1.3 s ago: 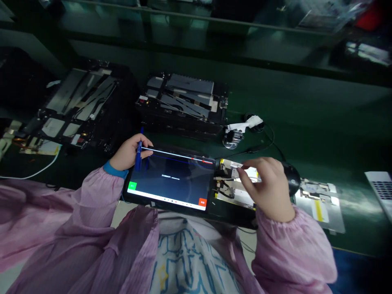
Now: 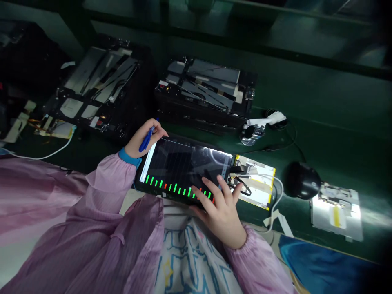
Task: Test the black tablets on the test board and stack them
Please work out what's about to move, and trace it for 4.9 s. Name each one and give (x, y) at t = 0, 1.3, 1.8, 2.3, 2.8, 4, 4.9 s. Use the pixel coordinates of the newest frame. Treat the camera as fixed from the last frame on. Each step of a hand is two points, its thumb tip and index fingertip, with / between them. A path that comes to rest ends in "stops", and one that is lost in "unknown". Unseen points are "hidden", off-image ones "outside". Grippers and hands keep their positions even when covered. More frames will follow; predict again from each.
white cable: (281, 186) (271, 170) (267, 164) (286, 180) stops
right hand: (195, 201)/(193, 190) (278, 174)/(274, 175) (266, 170)/(261, 166) (221, 206)/(224, 197) (212, 201)/(215, 196) (249, 174)/(257, 170) (241, 171)/(234, 167)

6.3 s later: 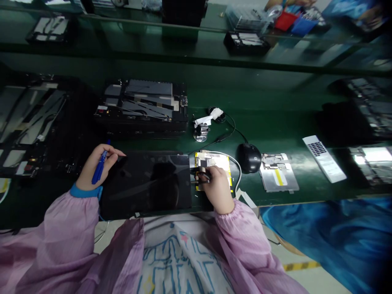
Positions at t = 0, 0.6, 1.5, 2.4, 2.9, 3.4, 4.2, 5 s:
black tablet: (147, 184) (148, 184) (147, 185) (137, 182) (137, 181) (137, 178) stops
blue pen: (101, 164) (116, 166) (117, 166) (24, 199) (93, 215) (65, 247) (139, 197) (135, 207)
left hand: (123, 165)/(119, 152) (130, 164)/(123, 158) (132, 164)/(124, 158) (78, 196)/(74, 195) (111, 206)/(105, 212) (78, 239)/(113, 208) (158, 192)/(158, 195) (158, 200)/(157, 204)
right hand: (203, 174)/(202, 174) (204, 174)/(201, 174) (203, 175)/(201, 175) (196, 191)/(199, 164) (188, 185)/(167, 180) (155, 185)/(145, 175) (203, 138)/(200, 141) (161, 205)/(161, 202)

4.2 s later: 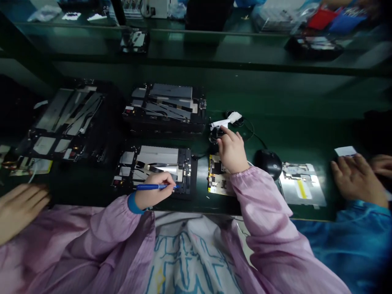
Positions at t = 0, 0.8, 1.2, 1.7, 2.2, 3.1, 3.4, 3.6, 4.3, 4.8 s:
black tablet: (154, 170) (154, 168) (155, 170) (155, 168) (263, 73) (165, 72) stops
black tablet: (165, 104) (165, 104) (165, 104) (165, 104) (165, 104) (161, 103) (159, 169) (151, 187) (163, 181) (161, 180)
blue pen: (156, 187) (152, 194) (97, 185) (93, 191) (87, 192) (115, 128) (91, 184) (87, 207) (121, 191) (120, 185)
left hand: (172, 185)/(172, 188) (173, 191)/(172, 195) (115, 170)/(118, 172) (110, 176)/(112, 177) (94, 179)/(108, 178) (130, 123)/(119, 121) (111, 171)/(103, 171) (107, 187)/(97, 193) (126, 184)/(124, 189) (127, 179)/(122, 181)
right hand: (219, 138)/(217, 141) (175, 196)/(175, 194) (186, 175)/(196, 165) (184, 174)/(191, 155) (305, 93)/(313, 80) (196, 93)/(196, 88) (200, 160)/(205, 141) (190, 178)/(192, 161) (176, 177)/(173, 166) (175, 184)/(176, 181)

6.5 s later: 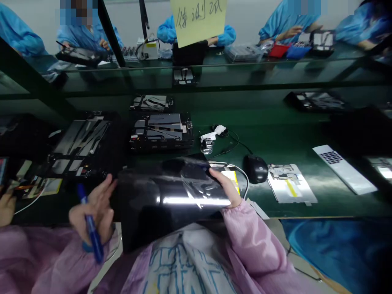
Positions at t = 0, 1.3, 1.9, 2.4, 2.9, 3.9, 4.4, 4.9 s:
blue pen: (90, 223) (205, 171) (202, 174) (203, 173) (204, 175) (205, 186) (208, 165) (210, 191)
left hand: (108, 206)/(105, 208) (209, 170)/(208, 169) (200, 171)/(202, 172) (200, 171)/(204, 172) (200, 172)/(204, 172) (203, 184)/(203, 184) (207, 188)/(210, 191) (215, 194)/(214, 195)
right hand: (205, 167)/(199, 173) (218, 179)/(212, 174) (214, 182)/(208, 175) stops

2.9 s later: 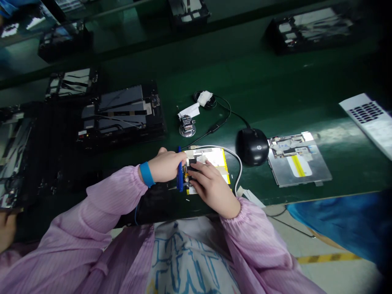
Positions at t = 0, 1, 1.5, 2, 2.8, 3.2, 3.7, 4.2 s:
black tablet: (147, 201) (147, 201) (147, 201) (147, 201) (147, 201) (147, 201) (147, 201) (125, 196)
blue pen: (181, 171) (182, 186) (178, 164) (183, 197) (176, 178) (177, 178) (177, 179) (147, 184)
left hand: (176, 167)/(180, 168) (181, 182)/(179, 185) (180, 193)/(184, 196) (190, 198)/(187, 202) (177, 174)/(178, 182) (175, 174)/(179, 183) (177, 173)/(179, 182) (161, 176)/(154, 178)

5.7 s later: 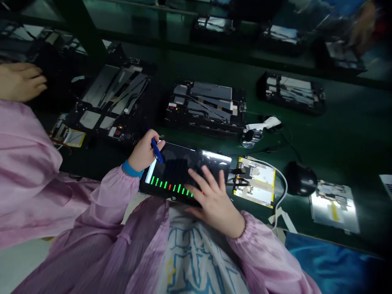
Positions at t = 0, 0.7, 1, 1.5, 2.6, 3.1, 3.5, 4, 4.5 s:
blue pen: (157, 151) (155, 151) (150, 150) (145, 146) (148, 147) (149, 148) (152, 151) (151, 149) (151, 148)
clear protective film: (187, 175) (187, 175) (187, 175) (184, 174) (191, 205) (210, 174) (185, 174) (240, 169) (254, 168)
left hand: (163, 142)/(157, 143) (162, 143)/(157, 144) (159, 140)/(156, 141) (154, 136)/(152, 139) (162, 136)/(156, 139) (162, 137)/(156, 139) (168, 154)/(155, 141) (164, 144)/(155, 141) (164, 142)/(157, 140)
right hand: (186, 205)/(186, 185) (167, 211)/(164, 185) (175, 166)/(176, 149) (161, 143)/(160, 146) (169, 278)/(153, 252) (237, 186)/(231, 178) (177, 156)/(168, 155) (262, 151)/(266, 155) (258, 133)/(263, 143)

